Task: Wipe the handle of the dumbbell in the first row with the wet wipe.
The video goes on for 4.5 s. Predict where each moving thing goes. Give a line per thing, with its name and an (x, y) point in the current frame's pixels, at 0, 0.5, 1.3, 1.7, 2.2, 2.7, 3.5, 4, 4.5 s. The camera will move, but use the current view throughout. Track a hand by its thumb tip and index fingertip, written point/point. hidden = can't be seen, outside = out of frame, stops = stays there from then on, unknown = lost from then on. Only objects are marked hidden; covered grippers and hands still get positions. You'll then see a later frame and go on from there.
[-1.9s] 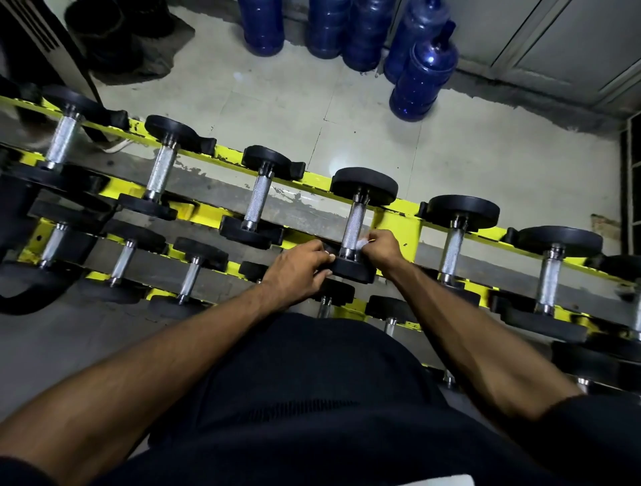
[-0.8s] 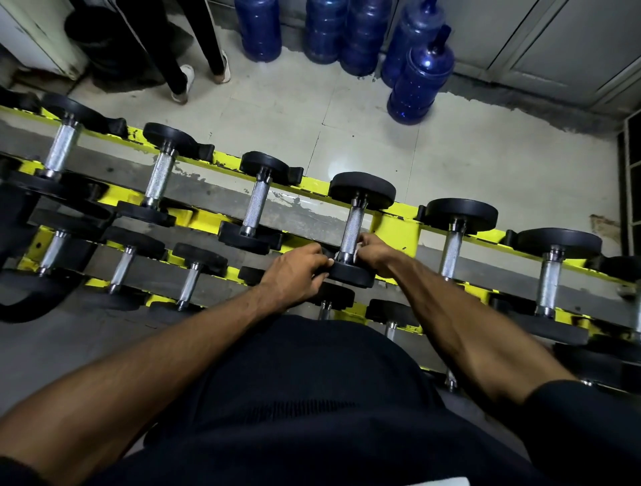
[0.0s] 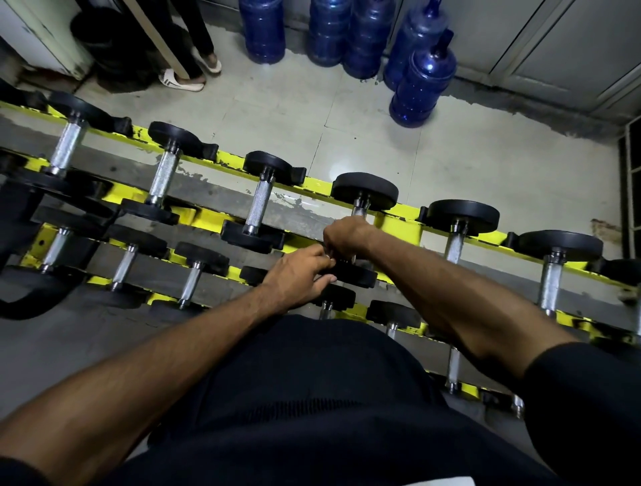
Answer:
white wet wipe: hidden hidden (354, 229) hidden hidden hidden (366, 231) stops
right hand: (334, 253)/(335, 248) (341, 256)/(329, 259) (354, 233)/(347, 225) (357, 227)/(349, 219) (353, 232)/(341, 226) (342, 236)/(338, 234) (368, 238)/(370, 230) (367, 232)/(365, 227) (368, 231)/(366, 227)

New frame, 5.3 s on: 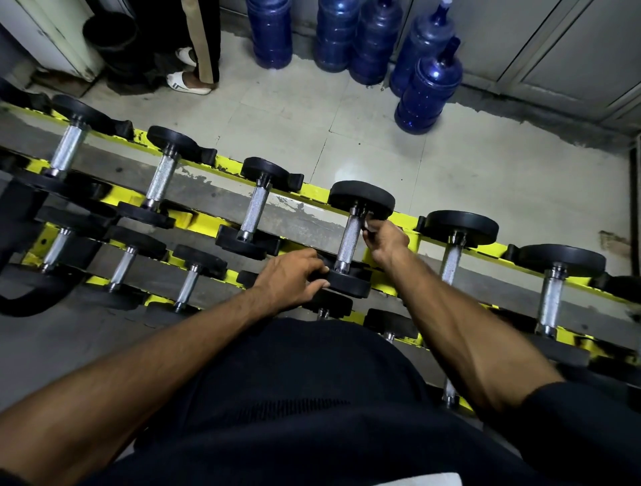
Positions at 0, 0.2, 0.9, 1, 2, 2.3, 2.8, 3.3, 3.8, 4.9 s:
white wet wipe: (367, 225) (359, 213) hidden hidden hidden hidden hidden (353, 233) (358, 259) (351, 256)
left hand: (330, 281)/(325, 267) (330, 282)/(325, 269) (331, 281)/(325, 268) (331, 281)/(326, 268) (330, 281)/(325, 269) (331, 282)/(325, 269) (330, 282)/(325, 269) (330, 282)/(323, 269) (330, 279)/(324, 267) (340, 261)/(336, 243)
right hand: (363, 226)/(373, 221) (359, 215)/(362, 212) (343, 236)/(339, 234) (347, 236)/(341, 232) (346, 215)/(342, 217) (342, 233)/(340, 229) (352, 223)/(348, 221) (356, 243)/(360, 243) (358, 258)/(358, 256) (358, 257)/(358, 250)

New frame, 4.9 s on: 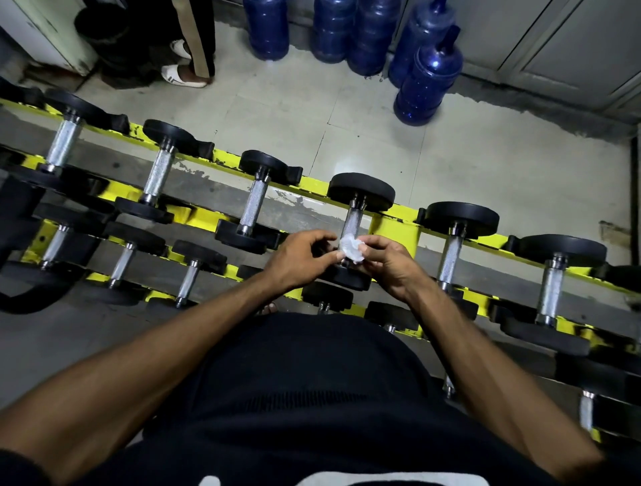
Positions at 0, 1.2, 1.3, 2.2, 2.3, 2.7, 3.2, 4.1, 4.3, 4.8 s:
white wet wipe: (352, 248) (338, 230) (339, 228) (327, 238) (336, 238) (330, 230) (337, 229) (339, 233) (341, 235) (335, 226)
left hand: (340, 253)/(336, 236) (319, 231)/(319, 232) (325, 234)/(325, 232) (319, 215)/(317, 218) (328, 228)/(321, 217) (309, 230)/(302, 213) (321, 240)/(321, 218) (336, 240)/(332, 211) (336, 235)/(330, 233) (327, 235)/(319, 226)
right hand: (358, 250)/(358, 243) (360, 232)/(352, 228) (356, 230)/(347, 224) (338, 224)/(345, 217) (343, 221)/(350, 217) (350, 231)/(351, 214) (355, 235)/(354, 216) (361, 212)/(363, 211) (344, 226)/(345, 223) (342, 219)/(336, 218)

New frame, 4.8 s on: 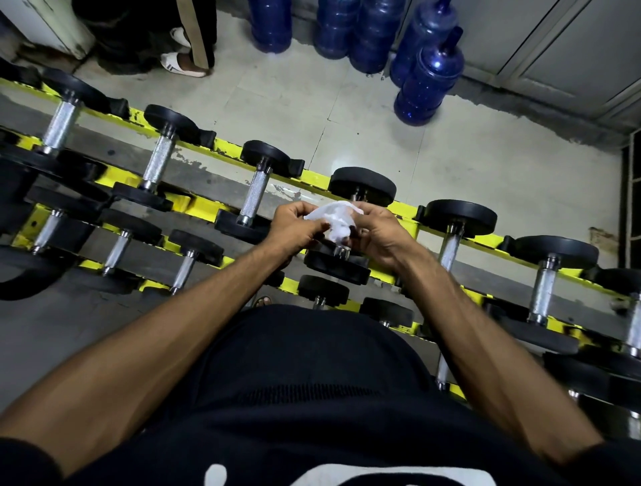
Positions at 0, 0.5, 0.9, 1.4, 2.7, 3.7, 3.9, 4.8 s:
white wet wipe: (337, 218) (346, 229) (346, 234) (339, 224) hidden hidden hidden (356, 253)
left hand: (328, 227)/(320, 218) (341, 233)/(332, 220) (335, 226)/(338, 218) (332, 220)/(329, 215) (341, 260)/(335, 248) (319, 275)/(330, 263) (320, 271)/(329, 264) (323, 270)/(328, 260)
right hand: (344, 211)/(339, 210) (345, 225)/(347, 214) (345, 225)/(346, 216) (340, 230)/(341, 222) (351, 211)/(348, 214) (332, 245)/(330, 241) (328, 248)/(329, 248) (353, 261)/(355, 252)

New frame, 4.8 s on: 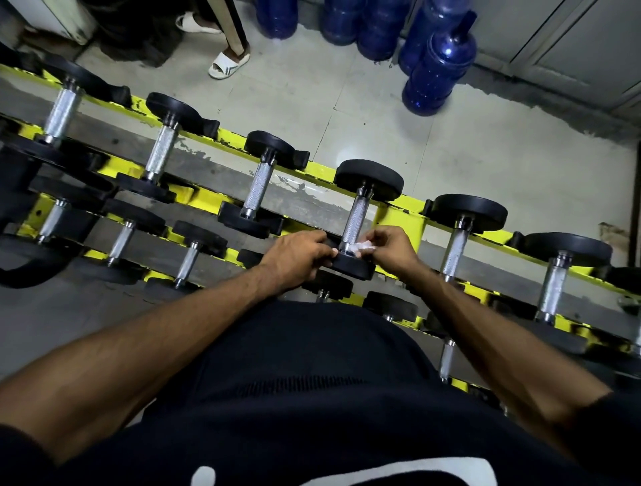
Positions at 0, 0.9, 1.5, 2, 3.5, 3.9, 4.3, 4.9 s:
white wet wipe: (362, 248) (369, 217) (373, 196) hidden (405, 329) (427, 355) (476, 330) (449, 279)
left hand: (327, 265)/(333, 255) (333, 260)/(338, 251) (327, 263)/(330, 256) (332, 259)/(338, 252) (404, 336)/(399, 322) (419, 359)/(422, 348) (476, 337)/(476, 336) (453, 320)/(458, 296)
right hand: (358, 256)/(360, 247) (374, 204)/(369, 197) (361, 203)/(361, 201) (340, 214)/(343, 214) (406, 330)/(404, 323) (430, 361)/(432, 351) (475, 336)/(469, 326) (459, 281)/(451, 272)

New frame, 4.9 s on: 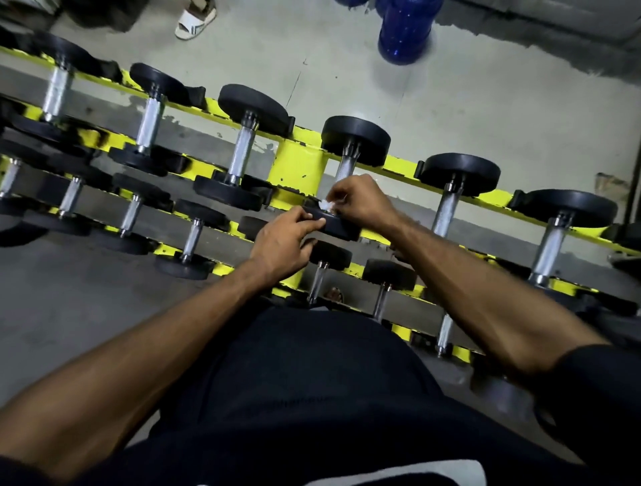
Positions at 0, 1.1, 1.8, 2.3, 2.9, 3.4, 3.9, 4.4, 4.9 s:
white wet wipe: (327, 204) (353, 187) (345, 204) (325, 203) (334, 185) (341, 170) (350, 185) (346, 203) (340, 186)
left hand: (316, 240)/(323, 217) (306, 234)/(319, 218) (309, 231)/(322, 216) (309, 231)/(321, 217) (303, 234)/(319, 218) (305, 234)/(320, 217) (306, 231)/(320, 216) stops
right hand: (336, 206)/(330, 198) (348, 195)/(350, 185) (348, 215)/(336, 207) (328, 206)/(319, 197) (325, 196)/(326, 193) (347, 176)/(343, 172) (350, 188)/(350, 184) (349, 209)/(342, 209) (338, 190)/(342, 181)

